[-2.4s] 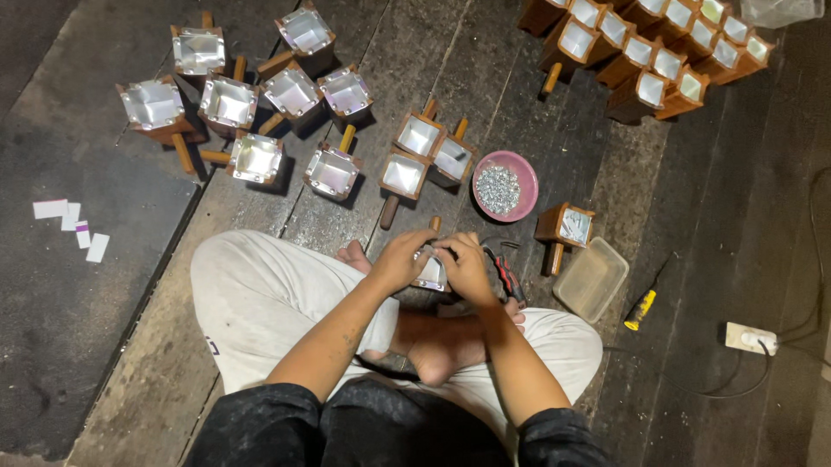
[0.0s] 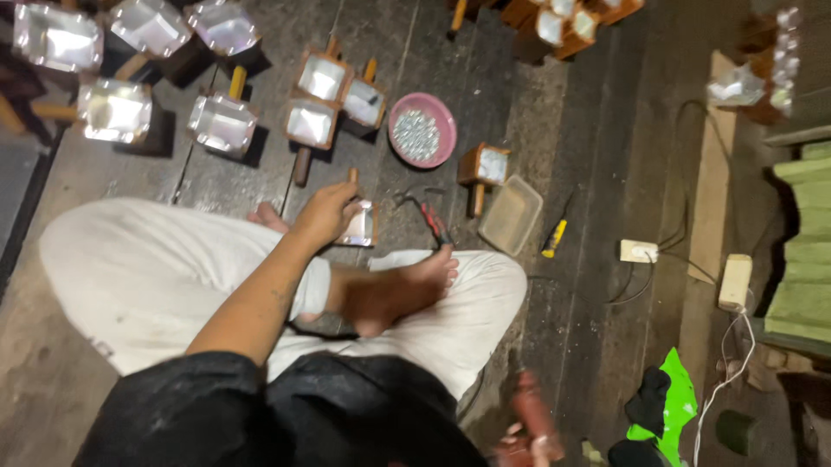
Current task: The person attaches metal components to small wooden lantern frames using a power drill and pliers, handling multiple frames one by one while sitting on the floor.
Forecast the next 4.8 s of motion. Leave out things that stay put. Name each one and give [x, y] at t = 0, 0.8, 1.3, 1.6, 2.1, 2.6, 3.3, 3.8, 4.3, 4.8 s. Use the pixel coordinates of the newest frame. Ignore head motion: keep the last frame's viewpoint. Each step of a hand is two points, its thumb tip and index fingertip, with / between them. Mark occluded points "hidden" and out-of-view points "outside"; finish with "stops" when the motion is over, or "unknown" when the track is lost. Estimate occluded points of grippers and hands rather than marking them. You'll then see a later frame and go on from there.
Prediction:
red power drill: [530, 413] [450, 204] [439, 202] [436, 206] [433, 202] [430, 202] [418, 203] [419, 202] [433, 196] [423, 202]
left hand: [359, 208]/[351, 205] [367, 213]/[359, 176] [365, 214]/[361, 191] [362, 213]/[359, 192] [361, 212]/[359, 193] [364, 214]/[360, 194] [363, 212]/[360, 197] [362, 211]/[358, 197] [363, 213]/[361, 198] [359, 213]/[355, 187]
right hand: [537, 387]/[537, 379] [473, 239]/[491, 179] [460, 237]/[477, 181] [460, 239]/[476, 183] [454, 236]/[471, 180] [453, 238]/[468, 181] [441, 241]/[460, 188] [442, 239]/[461, 188] [459, 236]/[476, 178] [446, 239]/[465, 184]

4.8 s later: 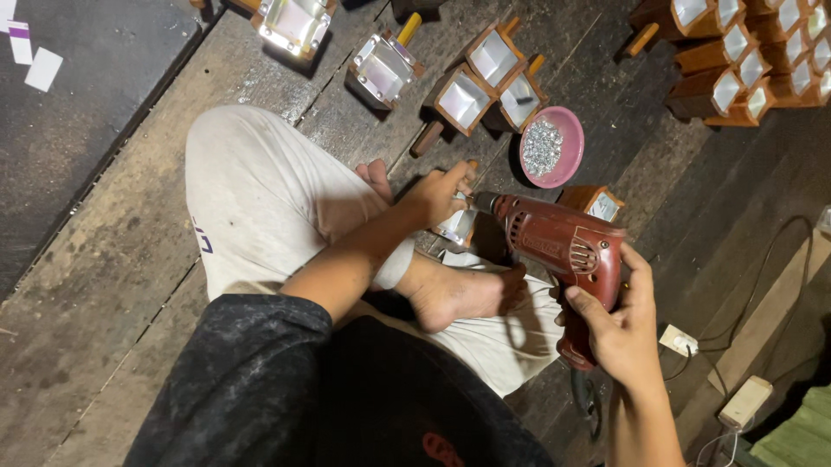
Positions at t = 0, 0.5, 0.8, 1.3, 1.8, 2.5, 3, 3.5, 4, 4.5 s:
red power drill: [561, 241] [553, 238] [551, 238] [550, 239] [551, 238] [544, 238] [543, 236] [543, 236] [647, 421] hidden
right hand: [573, 291]/[614, 244] [566, 286]/[604, 236] [564, 287]/[601, 237] [562, 287]/[598, 242] [563, 287]/[598, 241] [556, 286]/[594, 242] [553, 284]/[593, 242] [562, 286]/[605, 237] [643, 450]/[658, 412] unknown

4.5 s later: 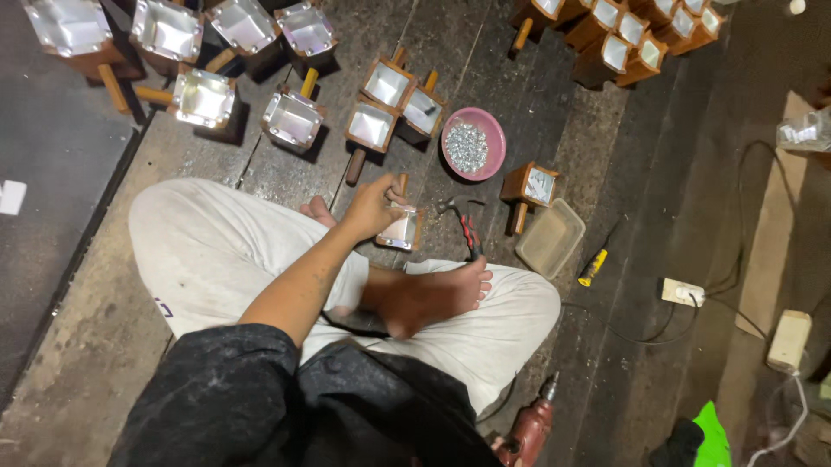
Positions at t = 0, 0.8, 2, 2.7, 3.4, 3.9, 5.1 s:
red and black hammer: [467, 231] [467, 231] [467, 231] hidden hidden hidden [446, 241]
small silver rivet: hidden hidden hidden [437, 201] [414, 212] hidden hidden

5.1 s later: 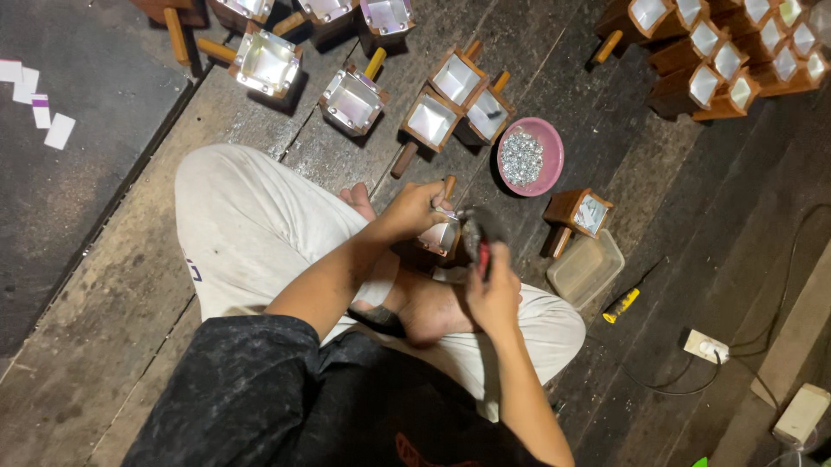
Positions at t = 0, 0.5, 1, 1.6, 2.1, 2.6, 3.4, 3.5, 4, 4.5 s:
red and black hammer: [484, 254] [489, 251] [491, 252] [519, 236] [511, 249] stops
small silver rivet: hidden hidden hidden hidden hidden hidden [472, 196] [464, 196] [441, 212] [440, 212]
right hand: [474, 269]/[487, 249] [476, 267]/[488, 245] [480, 264]/[493, 241] [500, 254]/[522, 222] [526, 202]/[530, 197] [513, 161]/[517, 159] [475, 197]/[477, 190] [467, 200]/[467, 192] [440, 218]/[440, 212] [439, 217]/[439, 210]

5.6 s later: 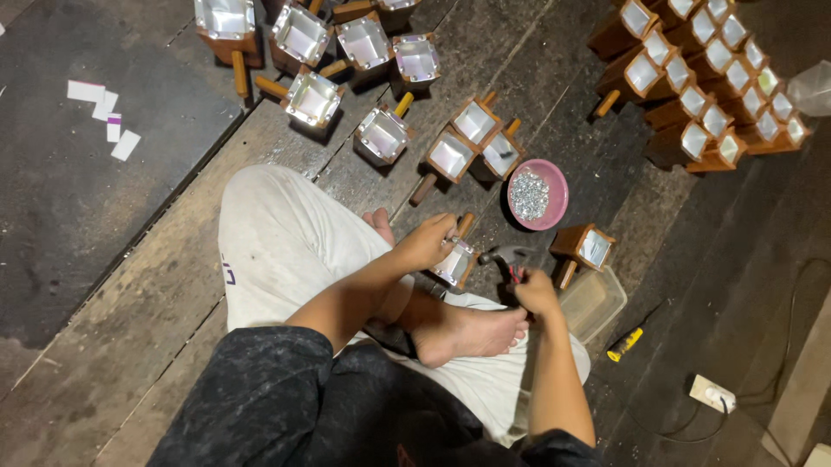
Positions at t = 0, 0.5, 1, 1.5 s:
red and black hammer: [514, 275] [493, 290] [488, 288] [476, 280]
right hand: [512, 289]/[513, 284] [478, 296]/[492, 285] [474, 297]/[488, 277] [469, 304]/[476, 280]

